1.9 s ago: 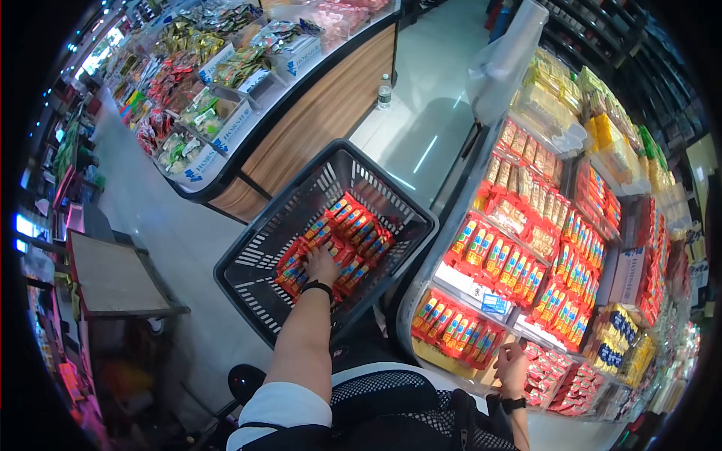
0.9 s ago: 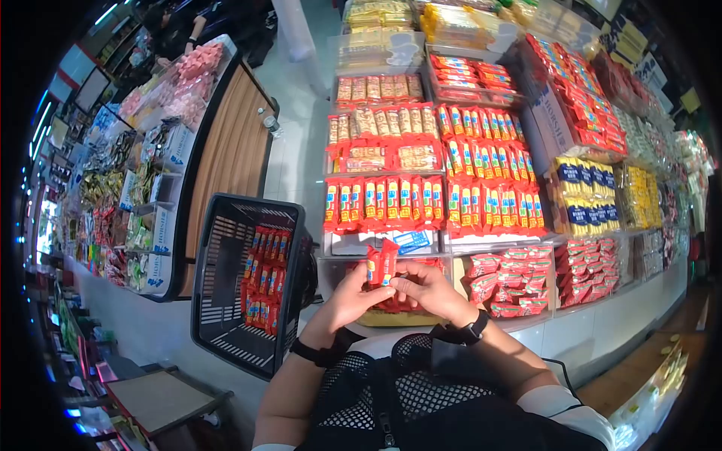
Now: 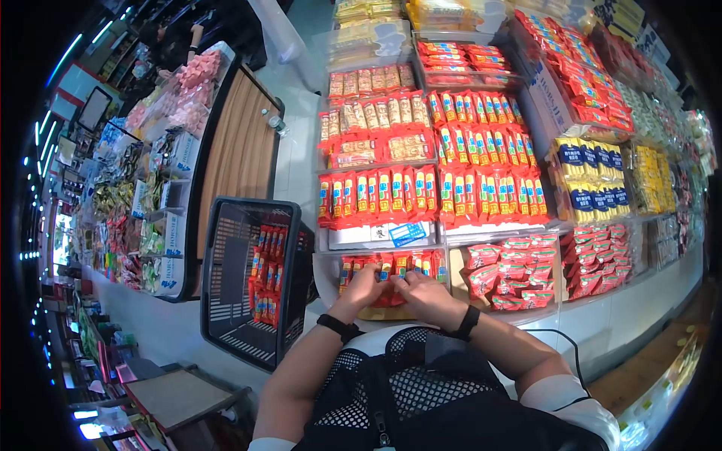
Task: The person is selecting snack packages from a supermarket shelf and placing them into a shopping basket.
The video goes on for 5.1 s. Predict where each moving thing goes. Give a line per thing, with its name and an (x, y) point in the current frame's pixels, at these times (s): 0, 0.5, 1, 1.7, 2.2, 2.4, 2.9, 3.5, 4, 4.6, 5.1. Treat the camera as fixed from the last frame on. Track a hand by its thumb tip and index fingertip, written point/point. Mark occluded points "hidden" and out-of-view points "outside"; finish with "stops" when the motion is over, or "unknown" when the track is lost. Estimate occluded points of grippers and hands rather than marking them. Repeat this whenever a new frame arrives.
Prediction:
bunch of red snack packets: (389, 274) (391, 274) (407, 273) (383, 283) (374, 280) (378, 278) (393, 272) hidden hidden hidden hidden
bunch of red snack packets: hidden hidden hidden hidden hidden hidden hidden hidden (259, 269) (242, 258) (334, 256)
left hand: (391, 284)/(383, 272) (392, 282)/(386, 271) (409, 283)/(400, 278) (384, 292)/(381, 267) (370, 294)/(359, 284) (371, 290)/(359, 282) (397, 282)/(382, 273) (289, 265)/(292, 265) (270, 266)/(256, 260) (252, 258)/(243, 254) (347, 269)/(342, 246)
right hand: (407, 302)/(395, 279) (407, 283)/(399, 267) (432, 266)/(432, 257) (393, 289)/(387, 273) (400, 301)/(390, 262) (406, 309)/(396, 287) (406, 302)/(405, 290) (404, 303)/(392, 286) (398, 300)/(395, 291) (388, 299)/(389, 278) (335, 293)/(342, 280)

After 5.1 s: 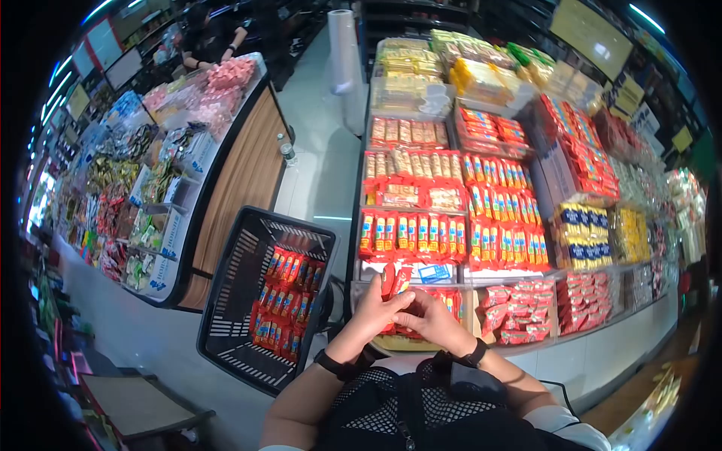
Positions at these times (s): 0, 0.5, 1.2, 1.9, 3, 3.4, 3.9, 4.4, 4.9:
bunch of red snack packets: (395, 282) (411, 294) (401, 306) (407, 303) hidden hidden hidden hidden hidden
left hand: (408, 294)/(400, 274) (406, 299)/(412, 288) (402, 315)/(391, 305) (406, 311)/(396, 299) (426, 339)/(432, 323) (427, 337)/(436, 321) (429, 333)/(428, 326) (426, 327)/(433, 313) (424, 329)/(435, 313)
right hand: (395, 315)/(399, 304) (416, 311)/(419, 306) (409, 317)/(413, 307) (413, 323)/(414, 313) (443, 325)/(443, 309) (444, 327)/(443, 309) (438, 331)/(438, 322) (443, 329)/(442, 319) (440, 333)/(439, 325)

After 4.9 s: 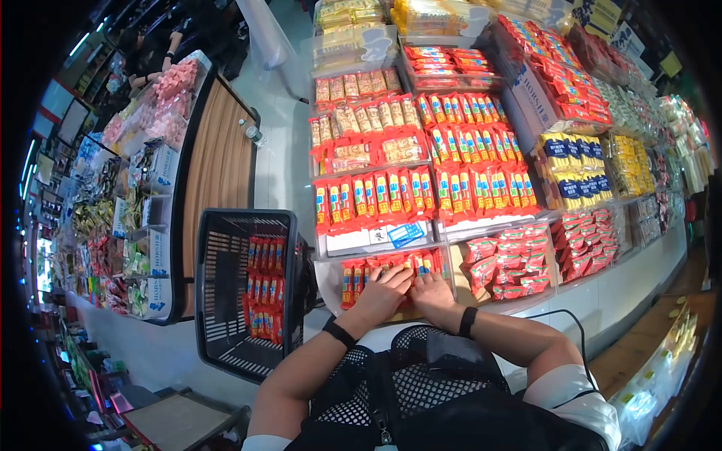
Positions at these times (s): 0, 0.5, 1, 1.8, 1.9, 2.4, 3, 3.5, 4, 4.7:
left hand: (403, 298)/(411, 279) (403, 298)/(413, 278) (416, 301)/(426, 281) (430, 300)/(434, 282) (431, 300)/(435, 284) (442, 297)/(442, 284) (444, 289)/(439, 288) (437, 283)/(436, 284) (437, 300)/(441, 295) (437, 301)/(435, 296)
right hand: (421, 300)/(420, 291) (421, 302)/(419, 296) (465, 293)/(469, 292) (472, 287)/(473, 280) (473, 286)/(474, 280) (472, 288)/(473, 283) (472, 276)/(475, 275) (447, 281)/(447, 272) (444, 278)/(445, 261) (448, 284)/(447, 277)

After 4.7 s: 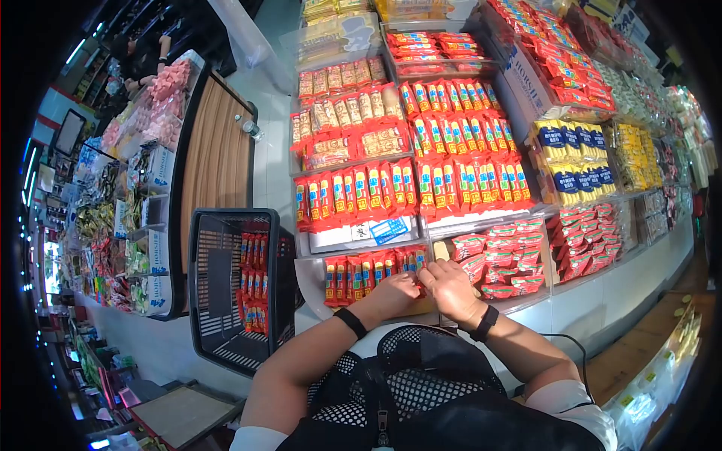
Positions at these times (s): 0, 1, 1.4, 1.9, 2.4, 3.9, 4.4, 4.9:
left hand: (420, 300)/(417, 295) (410, 294)/(412, 271) (396, 288)/(399, 270) (391, 284)/(394, 270) (367, 289)/(371, 270) (362, 289)/(347, 271) stops
right hand: (427, 285)/(426, 278) (420, 291)/(418, 281) (419, 297)/(419, 288) (408, 295)/(410, 286) (402, 298)/(403, 288) (409, 291)/(406, 277) (406, 293)/(401, 275) (404, 295)/(389, 274)

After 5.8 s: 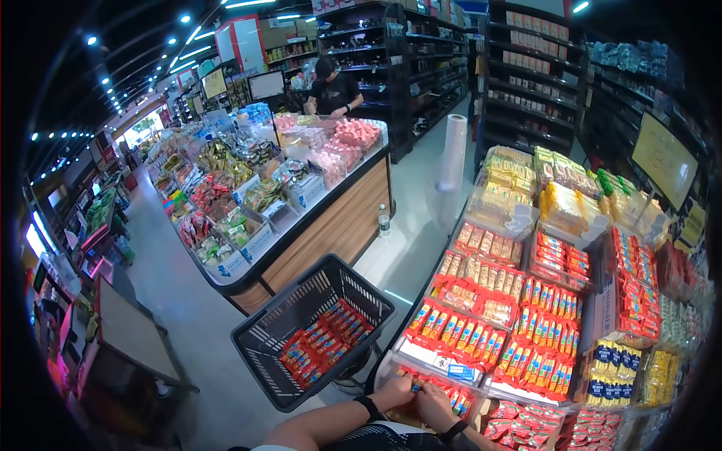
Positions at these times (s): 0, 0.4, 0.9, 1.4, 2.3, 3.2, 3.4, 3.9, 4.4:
bunch of red snack packets: hidden hidden hidden hidden hidden (342, 357) (343, 354) (328, 320) (382, 355)
left hand: (415, 393)/(411, 381) (415, 388)/(413, 385) (411, 391)/(412, 384) (412, 384)/(414, 373) (350, 359)/(342, 349) (342, 364)/(342, 359) (343, 364)/(343, 359) (333, 334)/(332, 332) (383, 369)/(388, 362)
right hand: (417, 402)/(421, 399) (414, 401)/(420, 393) (414, 400)/(416, 392) (416, 410)/(427, 388) (403, 396)/(397, 378) (410, 401)/(411, 390) (418, 402)/(420, 393) (425, 410)/(426, 402) (428, 410)/(432, 402)

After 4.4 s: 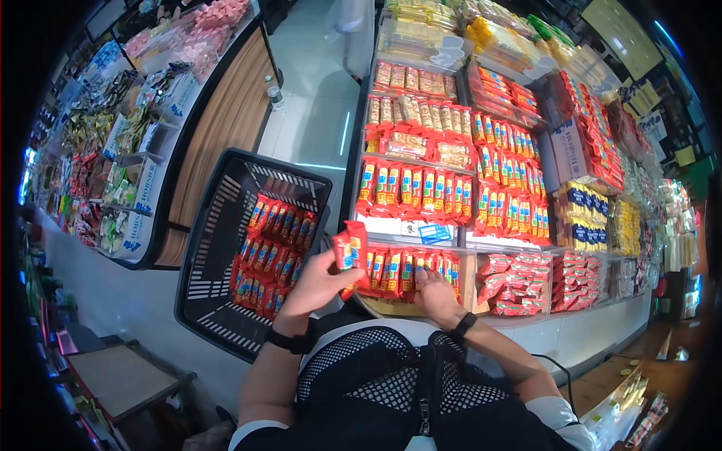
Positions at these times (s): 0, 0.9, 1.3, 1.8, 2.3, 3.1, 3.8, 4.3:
bunch of red snack packets: (351, 255) (399, 268) (399, 264) (387, 267) (385, 268) (384, 269) hidden hidden
left hand: (362, 272)/(361, 259) (403, 284)/(400, 277) (403, 282)/(404, 269) (380, 275)/(372, 253) (374, 261)/(367, 255) (375, 260)/(365, 254) (377, 266)/(368, 257) (382, 292)/(379, 279)
right hand: (420, 291)/(420, 280) (409, 287)/(409, 276) (408, 281)/(406, 265) (397, 277)/(403, 279) (386, 272)/(394, 268) (392, 278)/(391, 263) (398, 279)/(388, 261) (392, 283)/(374, 262)

